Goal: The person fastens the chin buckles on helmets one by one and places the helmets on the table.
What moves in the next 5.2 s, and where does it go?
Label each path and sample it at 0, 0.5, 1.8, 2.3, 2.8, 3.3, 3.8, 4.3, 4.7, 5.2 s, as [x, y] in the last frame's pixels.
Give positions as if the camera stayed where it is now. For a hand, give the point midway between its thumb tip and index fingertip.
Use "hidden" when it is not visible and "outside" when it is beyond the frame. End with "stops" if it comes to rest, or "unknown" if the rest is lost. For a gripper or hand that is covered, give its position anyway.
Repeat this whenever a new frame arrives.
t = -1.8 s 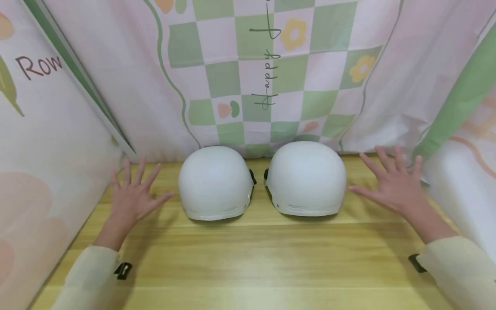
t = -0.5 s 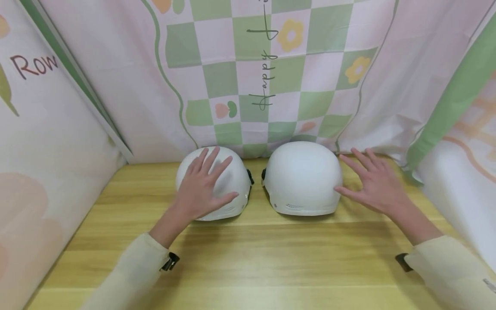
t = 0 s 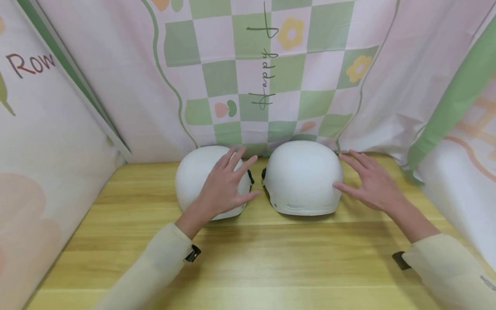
left hand: [267, 175] [286, 180] [285, 162] [283, 161] [283, 160] [284, 160] [286, 159] [282, 158] stops
right hand: [347, 169] [354, 164] [352, 161] [348, 158] [342, 159] [342, 159] [342, 157] [345, 157] [343, 158] [353, 159]

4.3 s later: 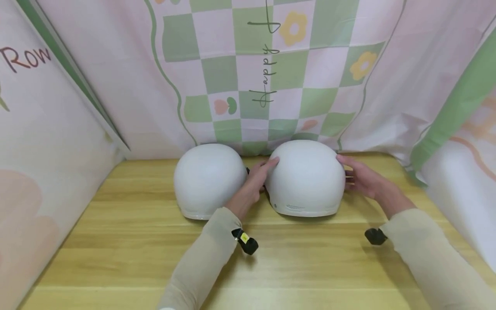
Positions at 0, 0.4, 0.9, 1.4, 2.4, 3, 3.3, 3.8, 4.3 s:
white helmet with black chin strap: [305, 178] [306, 179] [310, 177] [312, 176] [315, 170] [316, 167] [317, 166] [317, 167] [315, 171]
right hand: [347, 157] [345, 158] [355, 159] [361, 159] [366, 156] [368, 156] [370, 158] [368, 167] [368, 172]

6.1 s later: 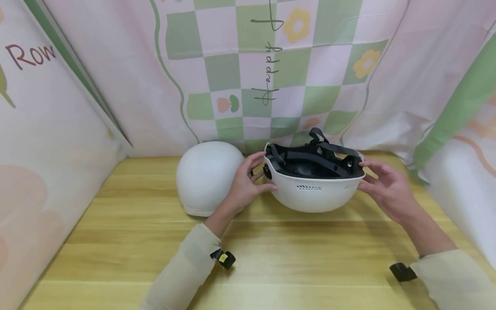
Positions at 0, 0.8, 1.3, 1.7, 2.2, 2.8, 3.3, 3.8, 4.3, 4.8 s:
left hand: [281, 170] [282, 179] [281, 180] [280, 181] [279, 183] [280, 181] stops
right hand: [371, 176] [363, 174] [359, 183] [355, 185] [351, 174] [337, 156] [342, 154] [335, 145] stops

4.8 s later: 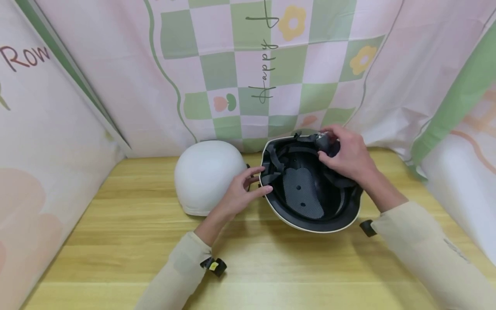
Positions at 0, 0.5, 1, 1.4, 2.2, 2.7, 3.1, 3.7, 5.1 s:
left hand: [277, 177] [276, 177] [276, 177] [277, 171] [296, 162] [296, 162] [295, 162] [292, 160] [291, 155]
right hand: [330, 142] [333, 157] [333, 168] [334, 165] [338, 164] [328, 165] [328, 165] [328, 162] [337, 161]

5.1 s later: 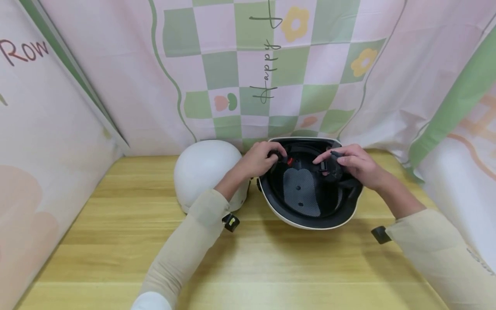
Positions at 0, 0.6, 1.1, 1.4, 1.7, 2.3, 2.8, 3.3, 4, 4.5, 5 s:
right hand: [338, 162] [326, 166] [325, 164] [325, 163] [320, 164] [313, 166] [312, 164] stops

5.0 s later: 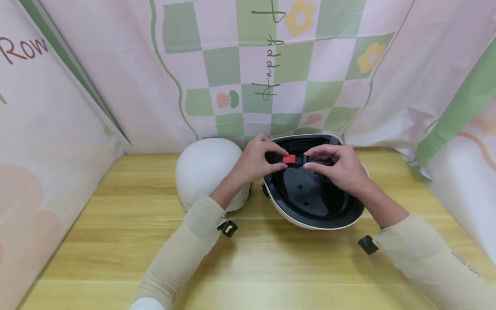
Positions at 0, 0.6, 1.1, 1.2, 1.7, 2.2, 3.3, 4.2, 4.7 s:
right hand: [314, 161] [316, 161] [316, 164] [316, 164] [313, 163] [312, 164] [310, 164] [314, 171] [314, 173]

